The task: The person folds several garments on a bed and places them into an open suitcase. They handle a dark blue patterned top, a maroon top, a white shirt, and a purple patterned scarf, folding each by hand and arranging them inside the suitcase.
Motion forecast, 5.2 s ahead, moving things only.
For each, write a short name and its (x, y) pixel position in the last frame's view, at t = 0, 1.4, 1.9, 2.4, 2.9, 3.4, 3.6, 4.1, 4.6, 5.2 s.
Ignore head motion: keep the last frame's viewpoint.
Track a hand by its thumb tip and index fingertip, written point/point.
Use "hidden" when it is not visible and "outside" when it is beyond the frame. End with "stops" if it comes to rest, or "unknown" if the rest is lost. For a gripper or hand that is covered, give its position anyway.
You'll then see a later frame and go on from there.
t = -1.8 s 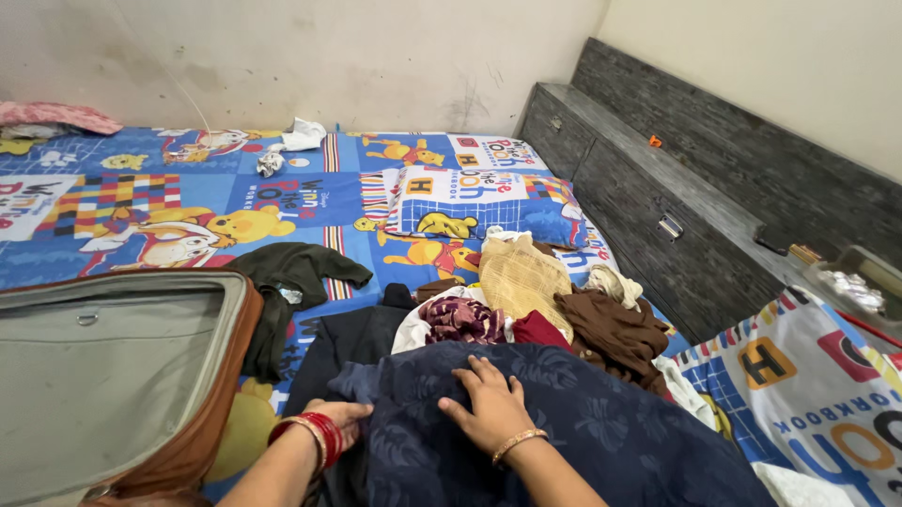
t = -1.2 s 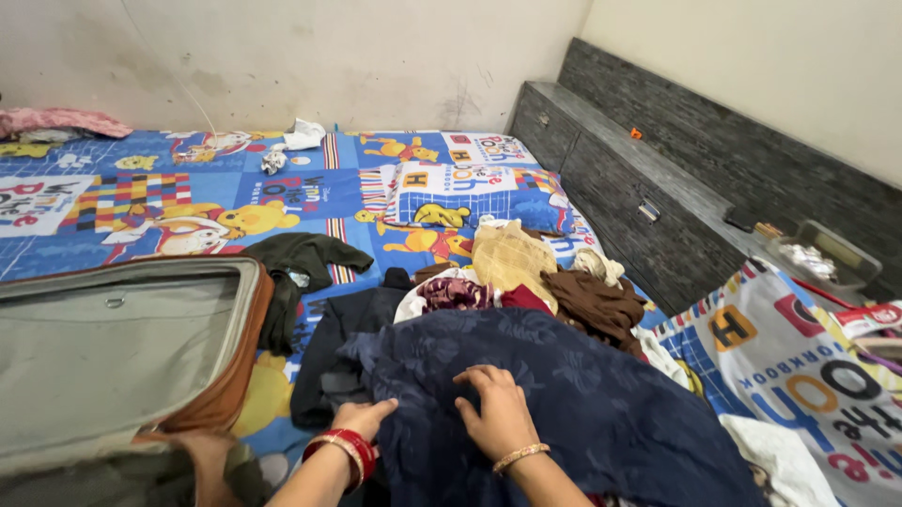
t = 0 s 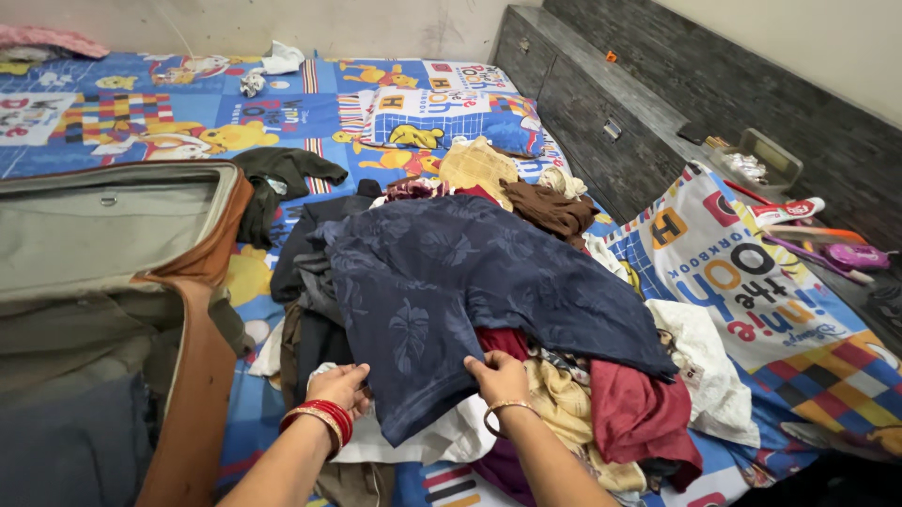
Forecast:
dark blue leaf-patterned top: (472, 289) (477, 271) (493, 263) (477, 250) (468, 260) (481, 263) (476, 271) (445, 244) (343, 209) (422, 240)
left hand: (365, 365)/(367, 370) (365, 299)/(369, 316) (379, 228)/(334, 209) (359, 263)/(357, 250) (371, 230)/(359, 243) (335, 237)/(302, 236) (341, 239)/(339, 261) (306, 184)/(323, 181) (181, 139)/(179, 99) (394, 252)/(404, 216)
right hand: (468, 359)/(474, 371) (445, 292)/(485, 264) (418, 248)/(408, 222) (449, 189)/(440, 203) (489, 207)/(496, 227) (420, 244)/(428, 220) (419, 253)/(431, 228) (379, 218)/(394, 195) (280, 199)/(298, 177) (413, 212)/(424, 207)

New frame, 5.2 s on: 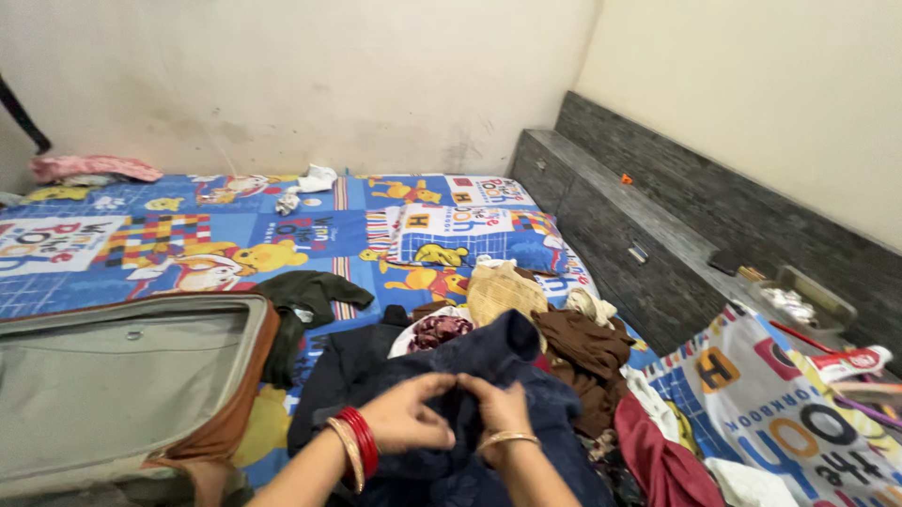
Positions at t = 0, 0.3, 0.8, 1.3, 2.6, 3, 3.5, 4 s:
dark blue leaf-patterned top: (472, 408) (498, 437) (493, 447) (417, 403) (441, 408) (475, 430) (510, 454) (516, 483)
left hand: (443, 432)/(453, 378) (393, 394)/(387, 380) (409, 471)/(396, 432) (334, 392)/(355, 340) (331, 409)/(328, 390) (432, 458)/(430, 440) (476, 457)/(465, 415) (495, 457)/(457, 431)
right hand: (462, 375)/(472, 363) (573, 417)/(589, 424) (454, 429)/(465, 393) (426, 293)/(435, 296) (484, 325)/(486, 324) (497, 362)/(548, 392) (559, 426)/(551, 414) (584, 477)/(583, 488)

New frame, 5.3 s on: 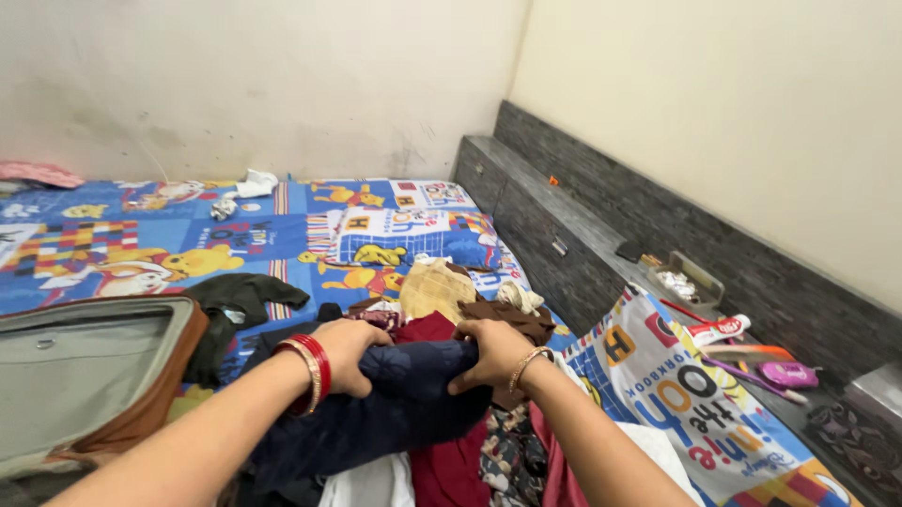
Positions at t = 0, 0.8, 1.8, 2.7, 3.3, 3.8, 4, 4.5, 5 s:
dark blue leaf-patterned top: (395, 401) outside outside outside outside outside outside outside hidden
maroon top: (444, 451) (444, 451) (444, 451) (444, 451) (444, 451) (444, 451) (444, 451) (450, 415) (394, 434)
left hand: (362, 387)/(388, 346) outside/(20, 437) outside outside outside outside outside (293, 475)/(304, 455) (387, 418)/(346, 341)
right hand: (456, 393)/(457, 341) (114, 488)/(123, 432) outside outside outside outside/(366, 500) outside/(414, 477) (465, 494)/(471, 483) (392, 325)/(384, 331)

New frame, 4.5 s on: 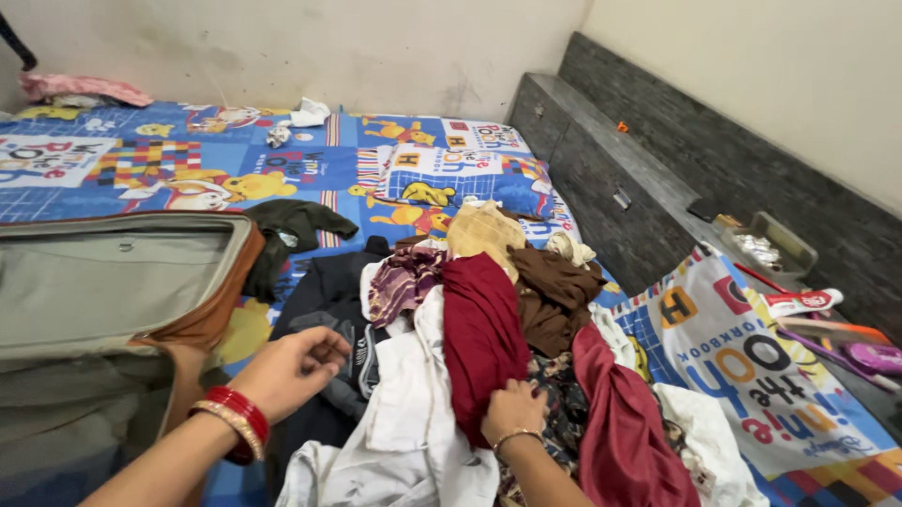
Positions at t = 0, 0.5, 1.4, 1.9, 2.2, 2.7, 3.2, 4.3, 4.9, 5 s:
maroon top: (483, 338) (430, 333) (329, 245) (337, 253) (342, 260) (372, 292) (393, 332) (443, 369) (395, 381) (370, 373)
left hand: (333, 370)/(344, 355) (424, 324)/(388, 248) (339, 173)/(337, 153) (329, 160)/(343, 158) (367, 263)/(345, 171) (289, 294)/(289, 285) (322, 278)/(319, 280) (413, 360)/(404, 361) (396, 340)/(417, 313) (377, 329)/(387, 309)
right hand: (491, 413)/(498, 404) (435, 234)/(426, 241) (322, 241)/(367, 143) (310, 238)/(361, 154) (383, 176)/(426, 144) (475, 208)/(498, 216) (478, 317)/(502, 301) (479, 359)/(491, 337) (463, 342)/(450, 309) (438, 332)/(429, 304)

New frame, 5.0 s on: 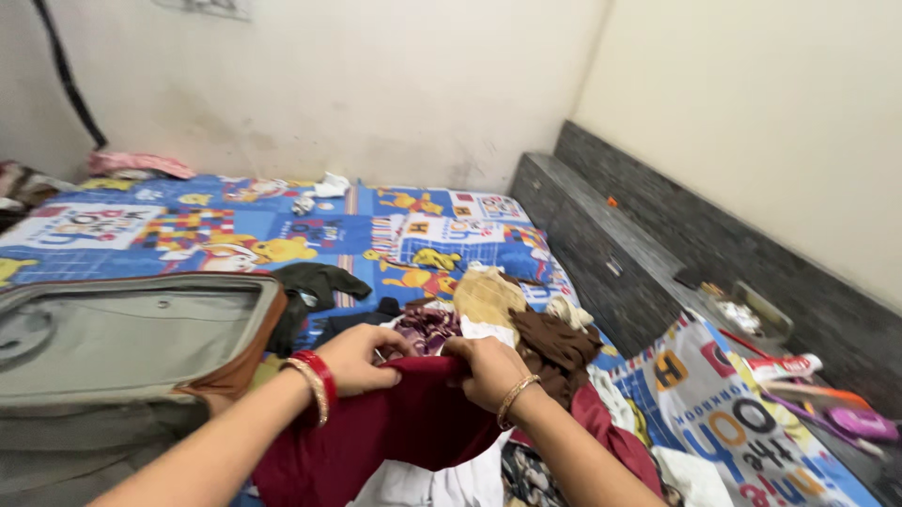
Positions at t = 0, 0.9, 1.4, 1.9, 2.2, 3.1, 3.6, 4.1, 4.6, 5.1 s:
maroon top: (388, 420) (201, 415) (14, 434) outside outside outside stops
white shirt with leaf print: (437, 483) (437, 483) (437, 483) (437, 483) (437, 483) (437, 483) (437, 483) (445, 458) (430, 461) (360, 453)
left hand: (397, 378)/(406, 361) (23, 363)/(50, 380) outside outside outside (112, 404)/(122, 383) (297, 435)/(302, 415) (327, 453)/(332, 433) (374, 456)/(341, 395) (346, 286)/(369, 282)
right hand: (451, 382)/(444, 356) (196, 396)/(202, 348) outside outside outside (181, 454)/(181, 435) (360, 474)/(358, 461) outside/(441, 499) (422, 384)/(396, 374) (347, 428)/(381, 322)

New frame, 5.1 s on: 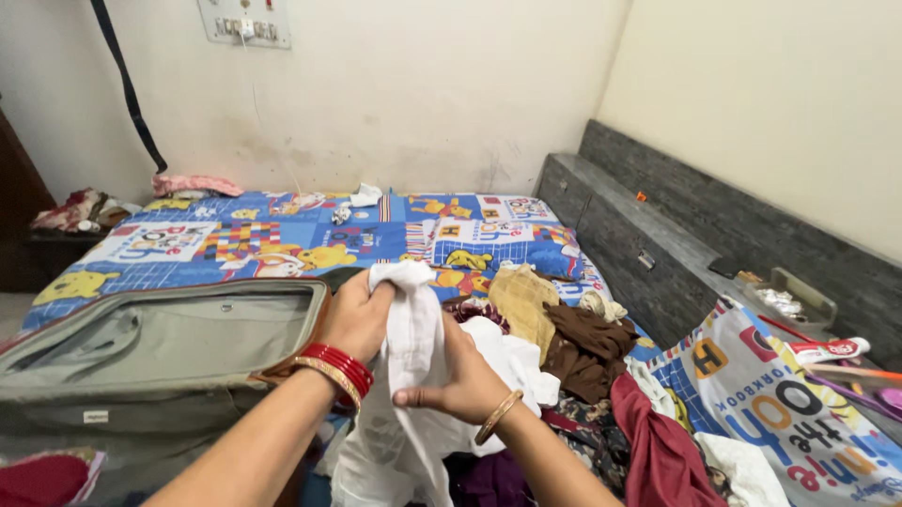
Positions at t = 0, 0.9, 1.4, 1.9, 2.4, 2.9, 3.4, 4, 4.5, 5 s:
white shirt with leaf print: (423, 394) (298, 353) (383, 311) (490, 311) (529, 290) (537, 303) (511, 298) (523, 279) (514, 293) (548, 310)
left hand: (393, 277)/(413, 274) (380, 286)/(383, 273) (407, 246)/(404, 275) (478, 276)/(445, 266) (440, 282)/(451, 274) (509, 299)/(497, 260) (493, 240)/(498, 247) (458, 241)/(425, 224) (482, 222)/(488, 212) (502, 251)/(496, 250)
right hand: (399, 399)/(424, 309) (398, 310)/(417, 276) (427, 360)/(486, 256) (528, 260)/(526, 269) (586, 253)/(579, 241) (545, 265)/(536, 268) (525, 267)/(549, 240) (577, 217)/(562, 203) (529, 309)/(545, 283) (615, 211)/(607, 210)

